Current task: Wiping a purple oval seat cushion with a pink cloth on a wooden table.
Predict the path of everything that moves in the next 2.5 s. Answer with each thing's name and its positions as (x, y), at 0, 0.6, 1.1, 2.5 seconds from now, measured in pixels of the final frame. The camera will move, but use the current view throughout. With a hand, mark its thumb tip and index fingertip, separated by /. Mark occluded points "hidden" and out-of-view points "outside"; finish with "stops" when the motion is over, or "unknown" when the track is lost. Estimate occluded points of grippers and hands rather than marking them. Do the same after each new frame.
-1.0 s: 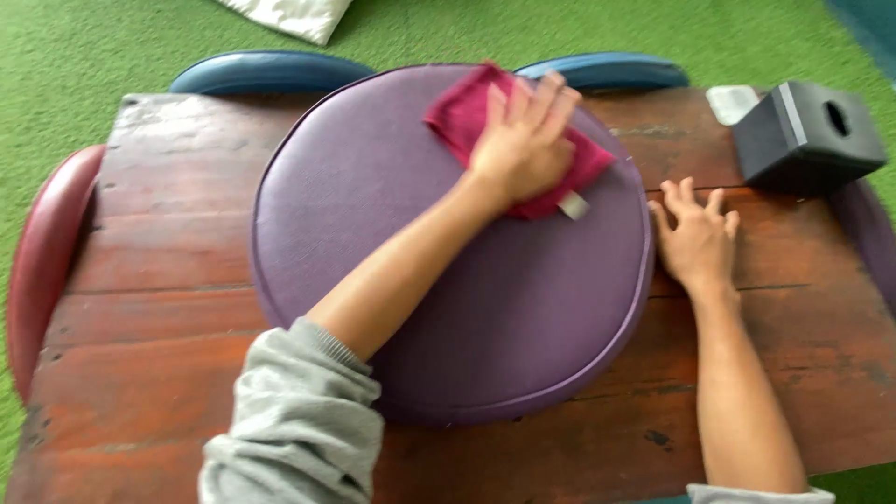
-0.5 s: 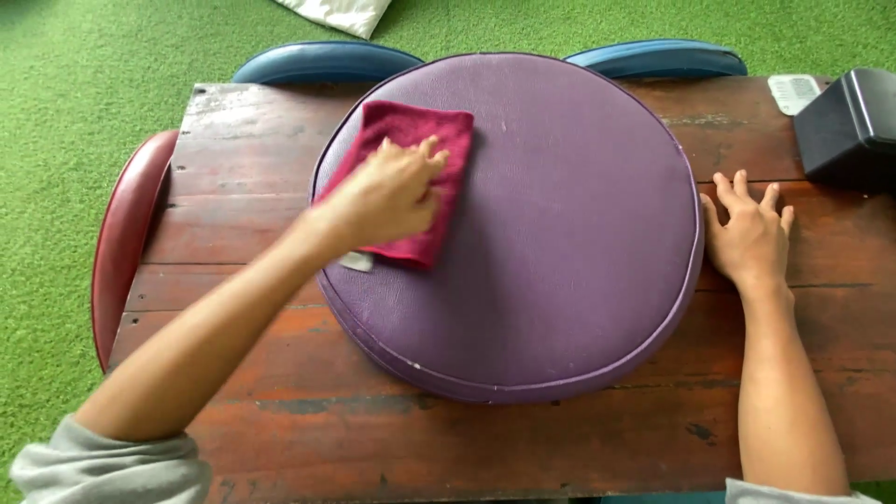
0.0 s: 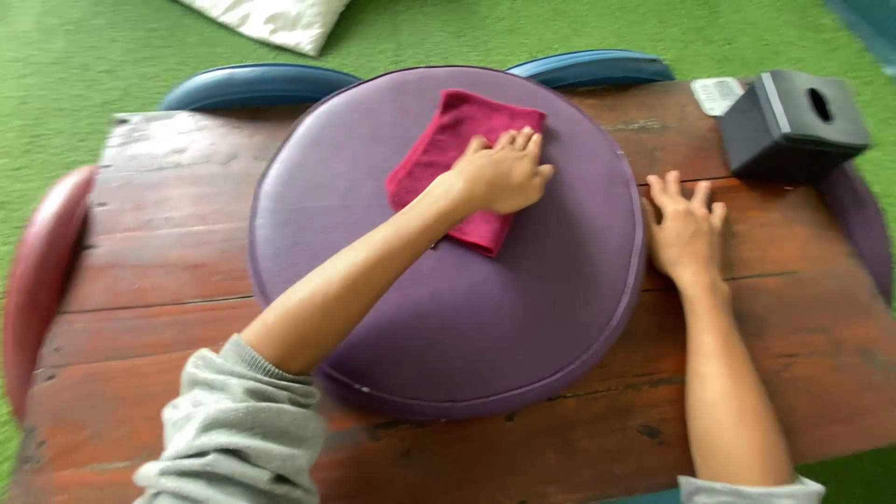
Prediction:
pink cloth: (469, 168) (508, 313) (366, 119) (509, 296)
left hand: (550, 166)/(533, 129) (585, 370)/(602, 302) (431, 119)/(434, 82) (575, 333)/(598, 275)

